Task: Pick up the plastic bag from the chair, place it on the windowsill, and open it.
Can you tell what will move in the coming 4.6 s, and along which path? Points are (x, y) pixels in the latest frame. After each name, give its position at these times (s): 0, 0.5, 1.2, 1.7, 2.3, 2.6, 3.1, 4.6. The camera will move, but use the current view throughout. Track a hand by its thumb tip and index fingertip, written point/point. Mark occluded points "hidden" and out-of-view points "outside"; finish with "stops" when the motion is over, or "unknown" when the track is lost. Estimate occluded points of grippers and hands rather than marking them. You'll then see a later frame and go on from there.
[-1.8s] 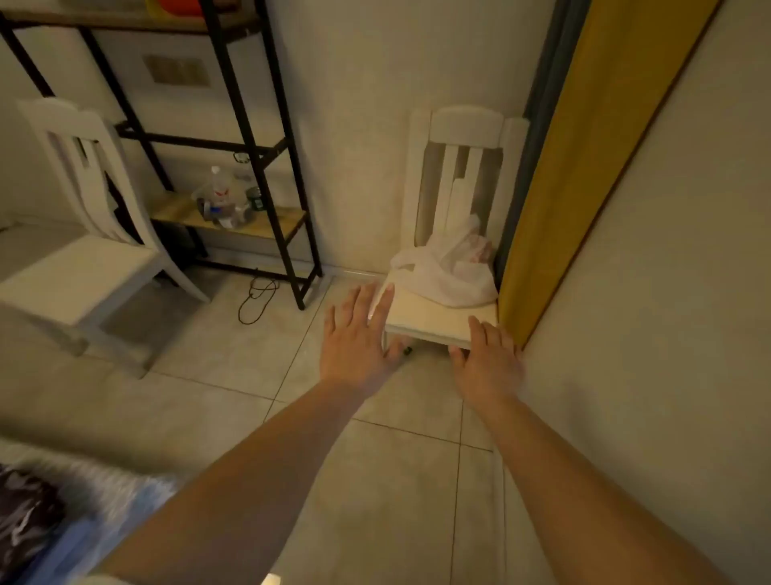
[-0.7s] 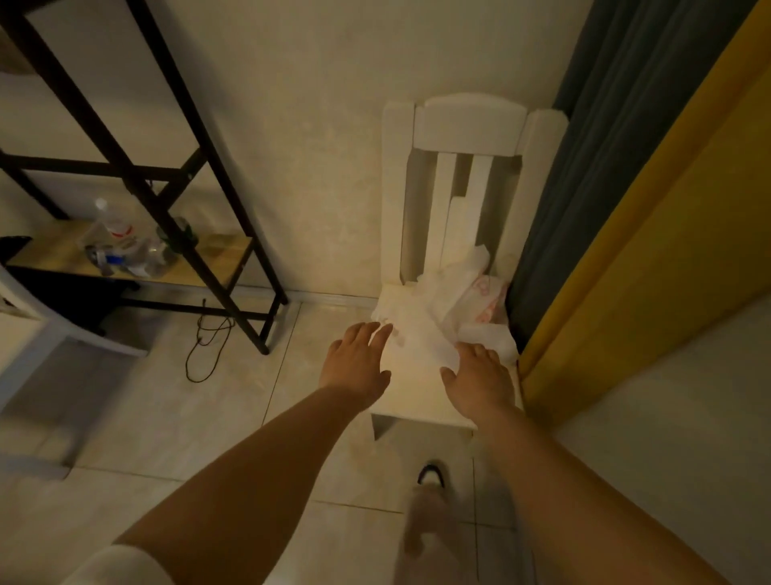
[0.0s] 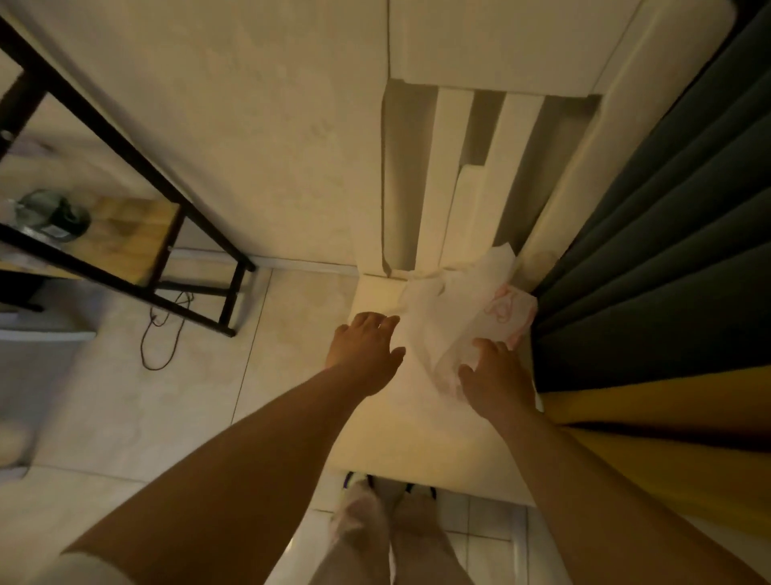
white plastic bag with red print: (458, 332) (458, 332) (449, 351) (456, 383) (431, 563) outside outside hidden
left hand: (404, 339)/(395, 306) (425, 334)/(414, 296) (442, 302)/(460, 224) (448, 277)/(478, 237) (446, 525)/(472, 504) outside unknown
right hand: (464, 358)/(472, 339) (462, 321)/(476, 329) (490, 255)/(480, 268) (577, 376)/(605, 339) outside outside unknown

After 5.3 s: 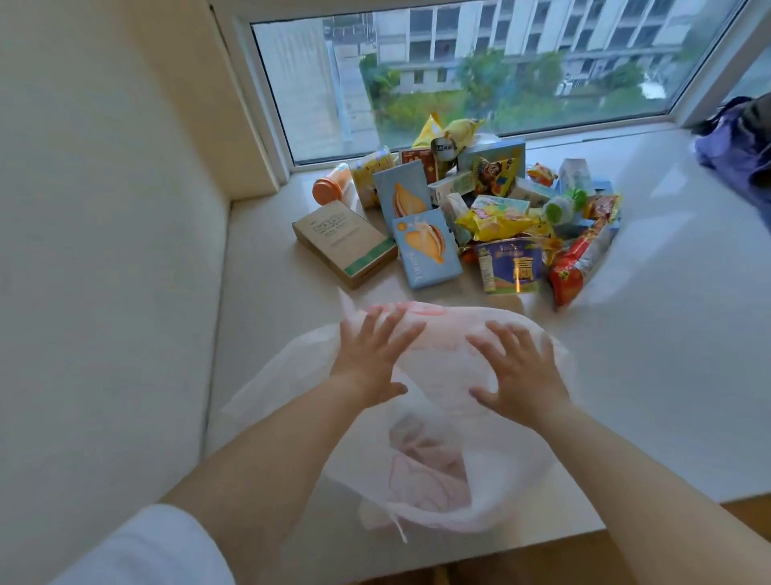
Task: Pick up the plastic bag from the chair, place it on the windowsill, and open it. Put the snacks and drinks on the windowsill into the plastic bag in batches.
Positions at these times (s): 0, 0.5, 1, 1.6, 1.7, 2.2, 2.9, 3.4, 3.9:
white plastic bag with red print: (434, 422) (431, 454) (440, 454) (440, 454) (440, 454) (440, 454) (440, 454) (440, 454) (433, 458)
yellow chip bag: (500, 222) (500, 222) (500, 222) (502, 217) (490, 222) (434, 238) (402, 450) (388, 400) (392, 414)
purple instant noodle cup: (511, 265) (511, 265) (511, 265) (507, 269) (509, 270) (515, 277) (478, 379) (449, 367) (459, 373)
left hand: (410, 386)/(419, 318) (413, 404)/(403, 373) (463, 280)/(458, 262) (506, 233)/(483, 205) (497, 234)/(466, 210) (449, 254)/(418, 231) (392, 462)/(402, 421) (396, 437)/(393, 382) (478, 390)/(458, 334)
right hand: (471, 397)/(472, 335) (502, 409)/(494, 369) (516, 303)/(514, 255) (514, 292)/(515, 230) (517, 296)/(515, 236) (517, 296)/(553, 243) (480, 407)/(478, 334) (452, 406)/(465, 335) (519, 419)/(509, 390)

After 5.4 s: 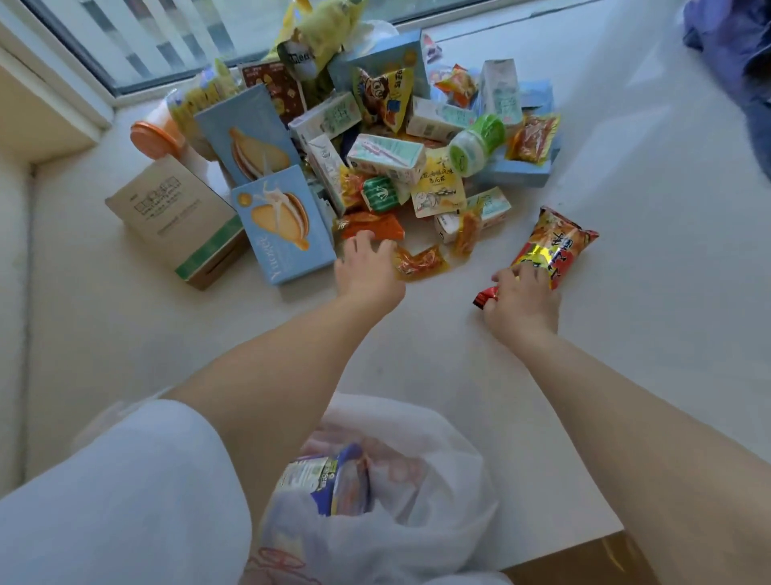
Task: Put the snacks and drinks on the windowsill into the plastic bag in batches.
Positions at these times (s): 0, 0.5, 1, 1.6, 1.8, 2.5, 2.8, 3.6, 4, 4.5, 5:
white plastic bag with red print: (385, 489) (385, 489) (385, 489) (385, 489) (385, 489) (385, 489) (385, 489) (358, 476) (344, 481) (337, 484) (314, 430)
bunch of small orange snack packets: (420, 262) (420, 262) (435, 262) (403, 233) (363, 191) (378, 207) (376, 237) (293, 408) (286, 472) (293, 383) (293, 383)
small amber snack packet: (467, 229) (458, 229) (465, 266) (449, 225) (432, 209) (431, 204) (446, 238) (371, 380) (306, 435) (311, 457) hidden
pale yellow tea sachet: (437, 185) (437, 185) (437, 185) (437, 185) (434, 182) (428, 193) (424, 229) (357, 395) (319, 425) (333, 414) (333, 414)
left hand: (395, 277)/(391, 241) (369, 245)/(372, 235) (429, 238)/(414, 240) (398, 237)/(383, 233) (362, 202)/(346, 200) (376, 217)/(363, 190) (377, 252)/(360, 252) (269, 459)/(270, 438) (219, 529)/(225, 510) (180, 465)/(160, 410) (49, 401)/(70, 409)
right hand: (494, 293)/(500, 271) (450, 235)/(467, 212) (451, 275)/(483, 250) (462, 233)/(461, 213) (444, 209)/(443, 185) (445, 205)/(431, 179) (451, 240)/(439, 226) (362, 417)/(357, 413) (300, 469)/(302, 445) (328, 441)/(357, 399) (335, 337)/(348, 319)

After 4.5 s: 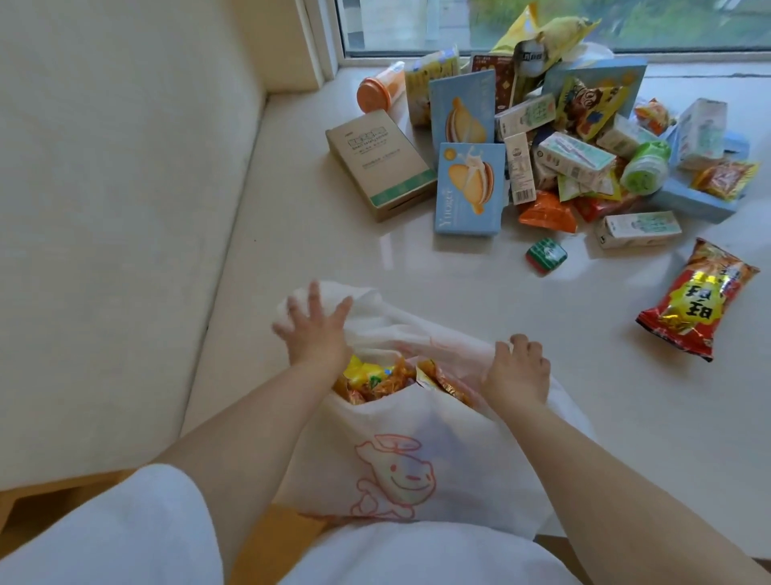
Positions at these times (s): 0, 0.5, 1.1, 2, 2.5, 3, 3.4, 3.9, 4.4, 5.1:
white plastic bag with red print: (416, 434) (425, 375) (420, 356) (422, 373) (434, 372) stops
small green tin: (547, 255) (547, 255) (547, 255) (547, 255) (547, 255) (534, 265) (547, 223) (570, 221) (508, 295) (487, 393)
light blue Yuogee biscuit box: (470, 188) (470, 188) (470, 188) (470, 188) (470, 188) (468, 193) (475, 190) (474, 169) (391, 261) (342, 405)
orange snack pouch: (548, 213) (548, 213) (548, 213) (548, 213) (548, 213) (548, 213) (539, 205) (559, 195) (487, 260) (439, 384)
left hand: (348, 345)/(346, 297) (314, 247)/(310, 263) (332, 295)/(290, 271) (462, 270)/(475, 230) (508, 209)/(495, 186) (484, 190)/(434, 181) (483, 184)/(449, 188) (474, 164)/(448, 167) (394, 266)/(353, 243) (360, 397)/(374, 355)
right hand: (470, 372)/(499, 349) (542, 272)/(550, 264) (465, 359)/(486, 288) (506, 345)/(514, 308) (562, 249)/(571, 240) (525, 256)/(542, 254) (541, 193)/(548, 205) (566, 190)/(572, 203) (492, 287)/(501, 274) (477, 418)/(469, 385)

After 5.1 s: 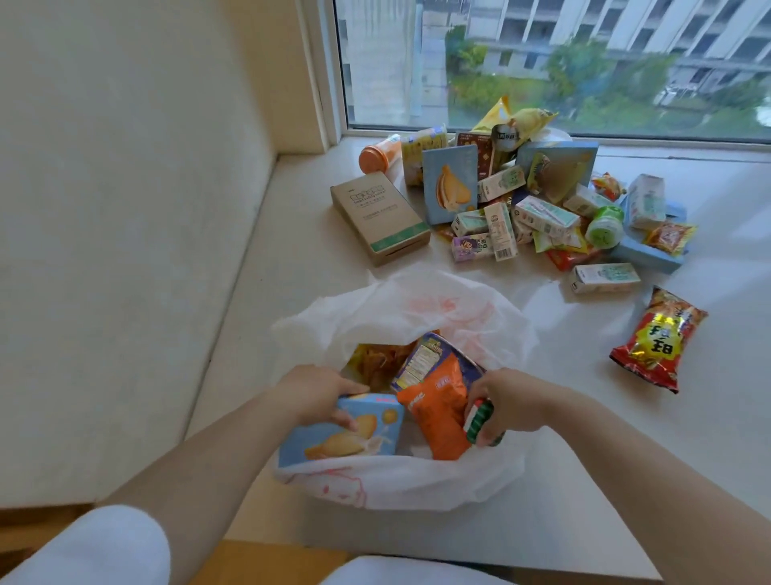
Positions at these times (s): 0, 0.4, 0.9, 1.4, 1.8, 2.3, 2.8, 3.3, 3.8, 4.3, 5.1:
small green tin: (481, 420) (458, 411) (472, 426) stops
light blue Yuogee biscuit box: (343, 434) (379, 422) (354, 423) stops
orange snack pouch: (438, 406) (420, 401) (422, 427) stops
white and green milk carton: (501, 230) (501, 230) (501, 230) (501, 230) (501, 230) (499, 240) (519, 257) (521, 261) (517, 269) (515, 230) (449, 296)
white and green milk carton: (470, 222) (470, 222) (470, 222) (470, 222) (470, 222) (479, 221) (488, 227) (489, 226) (473, 240) (438, 224) (388, 334)
purple and white drink carton: (471, 247) (471, 247) (471, 247) (471, 247) (471, 247) (477, 248) (482, 254) (485, 251) (474, 269) (461, 256) (385, 378)
yellow-green snack packet: (559, 240) (559, 240) (559, 240) (559, 240) (559, 240) (559, 240) (559, 240) (554, 228) (556, 238) (548, 231) (472, 299)
left hand: (363, 423)/(375, 384) (372, 393)/(374, 383) (419, 339)/(418, 330) (457, 266)/(463, 254) (463, 249)/(465, 225) (480, 259)/(472, 211) (475, 270)/(471, 219) (489, 265)/(482, 213) (484, 273)/(460, 231) (470, 246)/(416, 229) (407, 388)/(369, 311)
right hand: (474, 439)/(465, 410) (459, 417)/(449, 391) (448, 378)/(449, 356) (501, 277)/(498, 281) (506, 250)/(517, 237) (488, 252)/(514, 253) (525, 269)/(540, 252) (530, 269)/(531, 249) (547, 283)/(546, 269) (517, 252)/(536, 243) (439, 322)/(450, 311)

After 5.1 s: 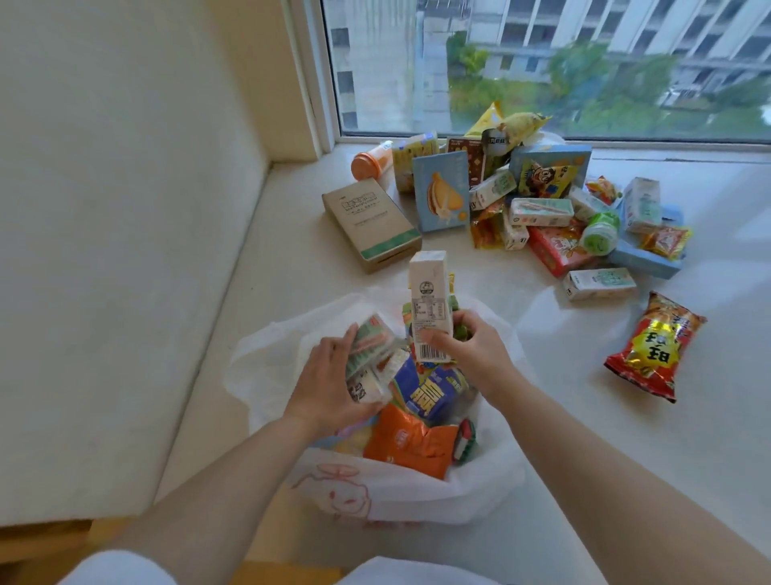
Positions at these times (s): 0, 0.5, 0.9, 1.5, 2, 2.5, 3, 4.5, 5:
white plastic bag with red print: (392, 416) (392, 416) (392, 416) (394, 425) (407, 426) (402, 425) (393, 444) (393, 444) hidden
white and green milk carton: (431, 305) (428, 341) (367, 318) (342, 373) (321, 399) (321, 399) (321, 399) hidden hidden
white and green milk carton: (370, 344) (344, 351) (355, 367) hidden hidden hidden (360, 368) hidden hidden
purple and white drink carton: (365, 390) (342, 394) (341, 407) (341, 407) (341, 407) (341, 407) (341, 407) hidden hidden
yellow-green snack packet: (453, 308) (454, 349) (391, 305) (346, 332) (329, 341) (318, 372) (345, 347) hidden hidden
small yellow-edged snack packet: (436, 283) (436, 283) (436, 283) (436, 283) (436, 283) (436, 283) (436, 283) (500, 206) (521, 204)
left hand: (390, 400)/(352, 320) (350, 377)/(322, 342) (330, 358)/(329, 347) (257, 322)/(262, 333) (254, 316)/(264, 334) (276, 290)/(280, 306) (358, 270)/(352, 255) (506, 204)/(491, 195) (533, 201)/(508, 193)
right hand: (421, 331)/(433, 320) (421, 367)/(440, 350) (373, 339)/(389, 306) (360, 364)/(349, 340) (342, 368)/(325, 350) (350, 384)/(335, 370) (385, 298)/(395, 305) (535, 226)/(539, 200) (543, 237)/(559, 220)

